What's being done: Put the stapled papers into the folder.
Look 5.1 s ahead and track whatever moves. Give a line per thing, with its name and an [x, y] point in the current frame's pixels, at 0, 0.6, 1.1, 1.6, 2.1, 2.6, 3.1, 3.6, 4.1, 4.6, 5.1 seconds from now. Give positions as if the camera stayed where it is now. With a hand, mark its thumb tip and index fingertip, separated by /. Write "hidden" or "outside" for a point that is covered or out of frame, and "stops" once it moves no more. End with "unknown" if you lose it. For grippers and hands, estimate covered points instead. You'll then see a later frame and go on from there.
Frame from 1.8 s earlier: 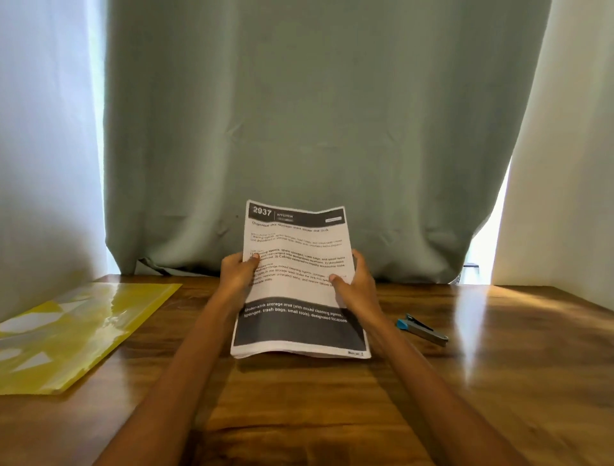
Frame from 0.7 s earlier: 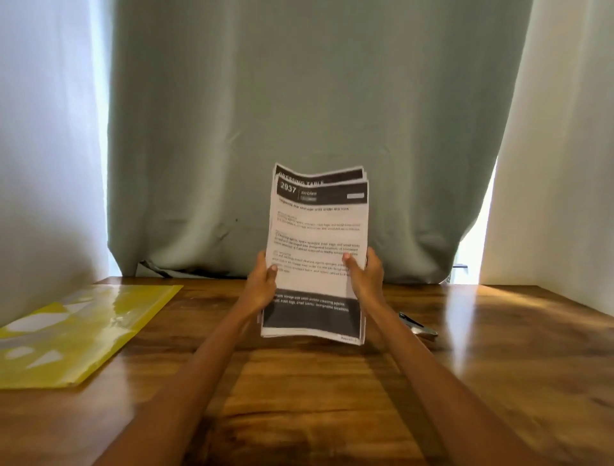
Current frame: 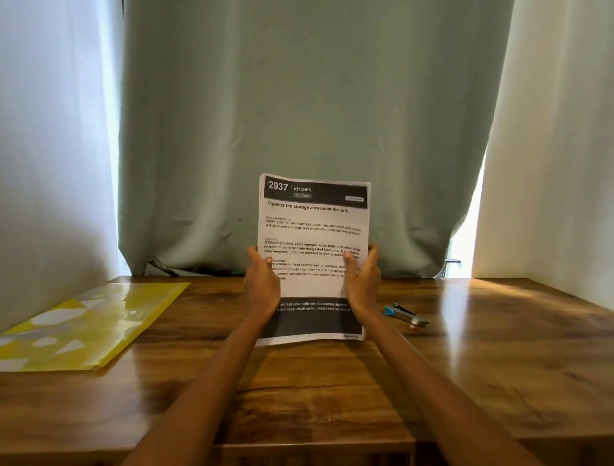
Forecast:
yellow plastic folder: [88, 321] [88, 321] [88, 321] [88, 321] [87, 322] [219, 328] stops
blue and silver stapler: [407, 315] [394, 313] [486, 320] stops
stapled papers headed 2937 Kitchen: [313, 259] [328, 329] [371, 325] [376, 321] stops
left hand: [269, 256]/[261, 253] [290, 318]/[276, 310] [333, 311]/[320, 304] [277, 308]/[272, 313] [116, 350]/[107, 349] [257, 322]/[248, 319] [232, 329]/[219, 318] [235, 321]/[228, 310] [234, 322]/[227, 310] [233, 323]/[225, 311] [222, 320]/[220, 311]
right hand: [347, 252]/[358, 251] [392, 317]/[392, 306] [469, 314]/[481, 296] [361, 286]/[357, 268] [272, 296]/[265, 278] [259, 329]/[266, 321] [243, 324]/[265, 312] [251, 327]/[268, 313] [264, 306]/[262, 302] [285, 298]/[289, 302] [295, 306]/[295, 303]

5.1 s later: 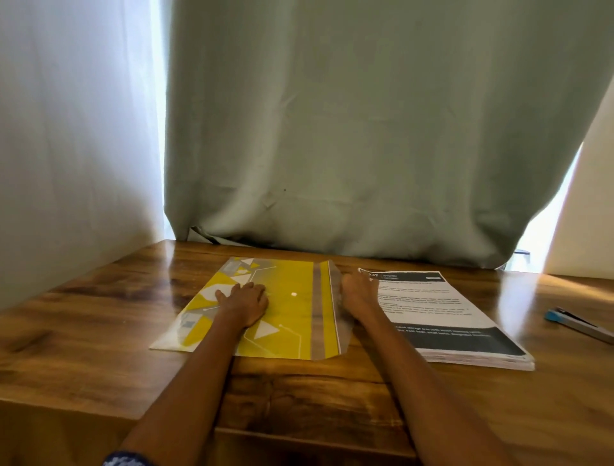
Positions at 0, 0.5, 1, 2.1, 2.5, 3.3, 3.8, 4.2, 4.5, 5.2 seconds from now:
yellow plastic folder: [264, 306] [254, 305] [250, 304] [250, 304] [250, 304] [250, 304] [244, 302] stops
stapled papers headed 2937 Kitchen: [434, 311] [434, 311] [423, 314] [454, 257] [425, 216] [394, 242] [377, 256] [375, 309] [376, 306] [349, 284]
left hand: [265, 294]/[262, 285] [322, 282]/[325, 274] [385, 304]/[378, 297] [407, 281]/[386, 270] [385, 217]/[379, 208] [361, 272]/[360, 270] [314, 321]/[289, 305] [308, 317]/[285, 290] [296, 318]/[287, 289] [295, 278]/[291, 277]
right hand: [342, 287]/[342, 284] [374, 264]/[374, 262] [450, 310]/[470, 307] [509, 245]/[518, 244] [468, 224]/[478, 222] [430, 276]/[438, 262] [420, 277]/[418, 258] [421, 316]/[412, 291] [422, 305]/[412, 288] [393, 286]/[384, 276]

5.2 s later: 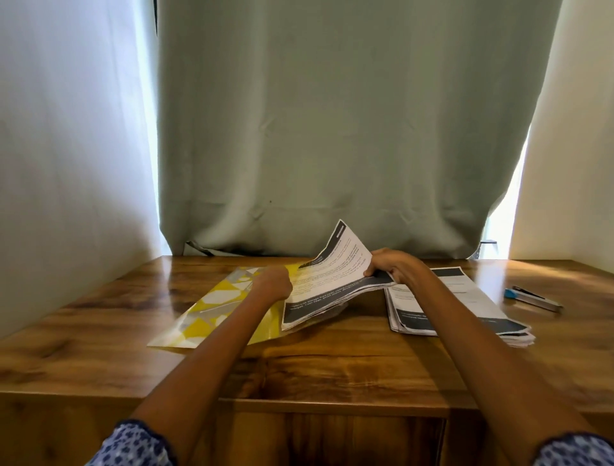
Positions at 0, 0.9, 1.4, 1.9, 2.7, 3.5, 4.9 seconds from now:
yellow plastic folder: [238, 304] [257, 317] stops
stapled papers headed 2937 Kitchen: [331, 279] [314, 301] [291, 304] [253, 308] [260, 311] [248, 314] [248, 314]
stapled papers headed Dressing Table: [453, 302] [453, 302] [453, 302] [453, 302] [453, 302] [438, 301] [423, 236]
left hand: [283, 277]/[280, 277] [266, 273]/[258, 284] [195, 312]/[191, 307] [205, 298]/[203, 303] [205, 301]/[200, 300] [384, 299]/[386, 299] [371, 232]/[363, 226]
right hand: [368, 277]/[361, 269] [323, 313]/[320, 302] [313, 309]/[308, 294] [289, 315]/[287, 303] [305, 310]/[297, 315] [461, 293]/[480, 287] [449, 230]/[467, 228]

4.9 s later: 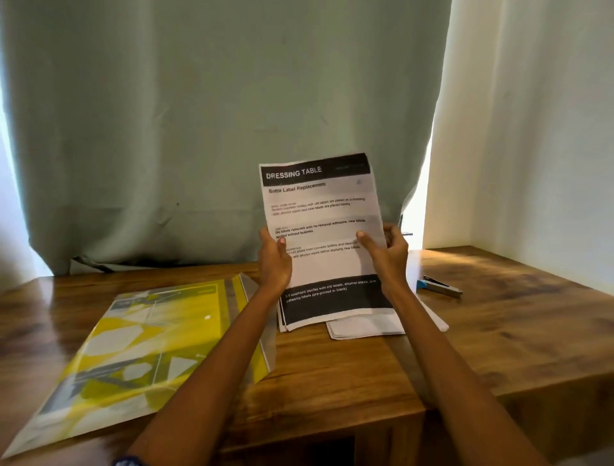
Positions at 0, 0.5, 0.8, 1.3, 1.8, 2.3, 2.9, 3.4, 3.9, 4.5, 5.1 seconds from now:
yellow plastic folder: [149, 348] [149, 348] [149, 348] [148, 349] [110, 350] [118, 356] [146, 351] [142, 348] [145, 347] [157, 344] [142, 346]
stapled papers headed Dressing Table: [326, 240] [335, 236] [317, 256] [309, 289] [275, 283] [238, 295] [219, 314] [135, 350] [135, 349] [130, 345] [130, 345]
left hand: [281, 236]/[275, 229] [290, 258]/[283, 250] [276, 275]/[277, 273] [229, 326]/[216, 295] [178, 294]/[177, 288] [188, 293]/[184, 289] [65, 335]/[57, 341] [58, 370]/[49, 362] [58, 370]/[55, 356] [114, 330]/[120, 317] [316, 308]/[316, 305]
right hand: [359, 230]/[376, 226] [358, 257]/[373, 253] [363, 266]/[367, 258] [356, 284]/[356, 273] [327, 281]/[324, 271] [280, 297]/[282, 295] [248, 323]/[243, 313] [204, 336]/[190, 336] [207, 330]/[197, 331] [244, 297]/[241, 300] [392, 274]/[401, 269]

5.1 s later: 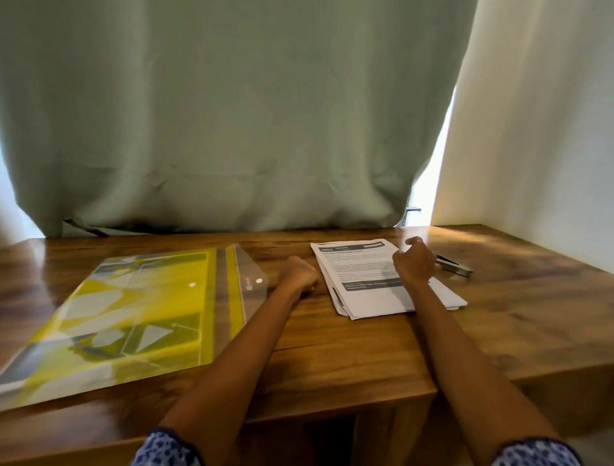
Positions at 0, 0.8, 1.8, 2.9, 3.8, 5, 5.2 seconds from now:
yellow plastic folder: [134, 312] [134, 312] [134, 312] [120, 316] [98, 319] [156, 312] [162, 311]
stapled papers headed 2652 Screen Cleaning Check: [376, 277] [377, 265] [343, 197] [296, 261] [220, 274] [138, 309] [129, 319]
left hand: [317, 281]/[318, 278] [333, 284]/[330, 274] [303, 197]/[296, 193] [209, 293]/[199, 265] [185, 265]/[182, 261] [36, 329]/[33, 324] [51, 323]/[48, 316]
right hand: [399, 248]/[409, 244] [409, 240]/[417, 244] [389, 195]/[393, 197] [338, 266]/[332, 250] [236, 289]/[241, 276] [204, 294]/[189, 281] [203, 303]/[182, 292]

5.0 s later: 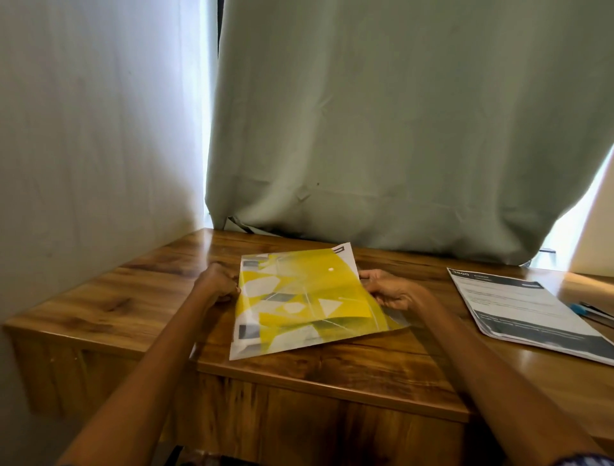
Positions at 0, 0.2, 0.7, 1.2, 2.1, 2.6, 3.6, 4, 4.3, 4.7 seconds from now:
yellow plastic folder: [302, 300] [308, 300] [305, 301] [315, 305] [290, 303] [290, 303] [290, 303] [290, 303] [287, 303] [282, 300]
stapled papers headed 3800 Kitchen: [526, 311] [526, 311] [526, 311] [526, 311] [520, 306] [496, 266] [509, 243] [477, 254] [455, 281] [431, 282]
left hand: [237, 292]/[236, 288] [246, 290]/[246, 285] [250, 291]/[246, 283] [260, 279]/[259, 271] [478, 297]/[469, 304] [444, 273]/[436, 264] [438, 243]/[430, 235] [396, 295]/[383, 272] [365, 297]/[359, 270] [350, 266]/[353, 265]
right hand: [353, 292]/[339, 279] [352, 299]/[336, 287] [347, 288]/[336, 283] [379, 284]/[376, 286] [540, 307]/[562, 305] [522, 290]/[538, 291] [532, 265]/[542, 251] [521, 277]/[521, 260] [507, 297]/[496, 281] [485, 292]/[469, 279]

